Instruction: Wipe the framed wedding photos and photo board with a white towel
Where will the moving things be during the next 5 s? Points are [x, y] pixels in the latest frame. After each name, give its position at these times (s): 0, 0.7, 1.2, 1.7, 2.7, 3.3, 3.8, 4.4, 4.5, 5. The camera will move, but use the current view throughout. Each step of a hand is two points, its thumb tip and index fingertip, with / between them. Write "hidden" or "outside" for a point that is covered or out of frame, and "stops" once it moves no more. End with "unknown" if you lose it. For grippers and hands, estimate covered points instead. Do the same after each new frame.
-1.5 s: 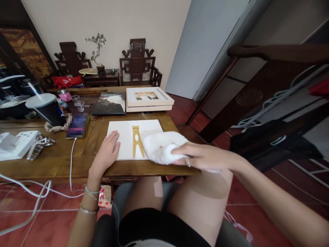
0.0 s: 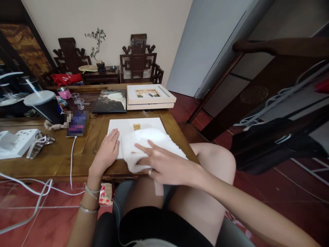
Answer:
white towel: [149, 147] [144, 149] [135, 125] [139, 126] [168, 141] [158, 122] [157, 123] [175, 153] [167, 142] [154, 142]
left hand: [119, 141]/[121, 132] [118, 142]/[121, 132] [110, 133]/[112, 126] [119, 138]/[121, 133] [120, 140]/[120, 134] stops
right hand: [150, 167]/[135, 169] [141, 170]/[131, 169] [124, 139]/[118, 136] [133, 133]/[128, 137] [173, 154]/[162, 156] [163, 136]/[148, 134] [165, 133]/[153, 135] [189, 171]/[169, 175] [180, 157]/[160, 158] [160, 162]/[141, 160]

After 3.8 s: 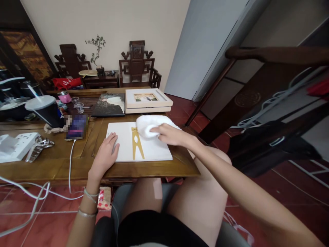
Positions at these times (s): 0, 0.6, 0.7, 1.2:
white towel: [155, 126] [171, 156] [164, 145] [152, 145]
right hand: [162, 136]/[151, 138] [185, 173]/[166, 177] [176, 160]/[158, 161] [157, 165]/[139, 163]

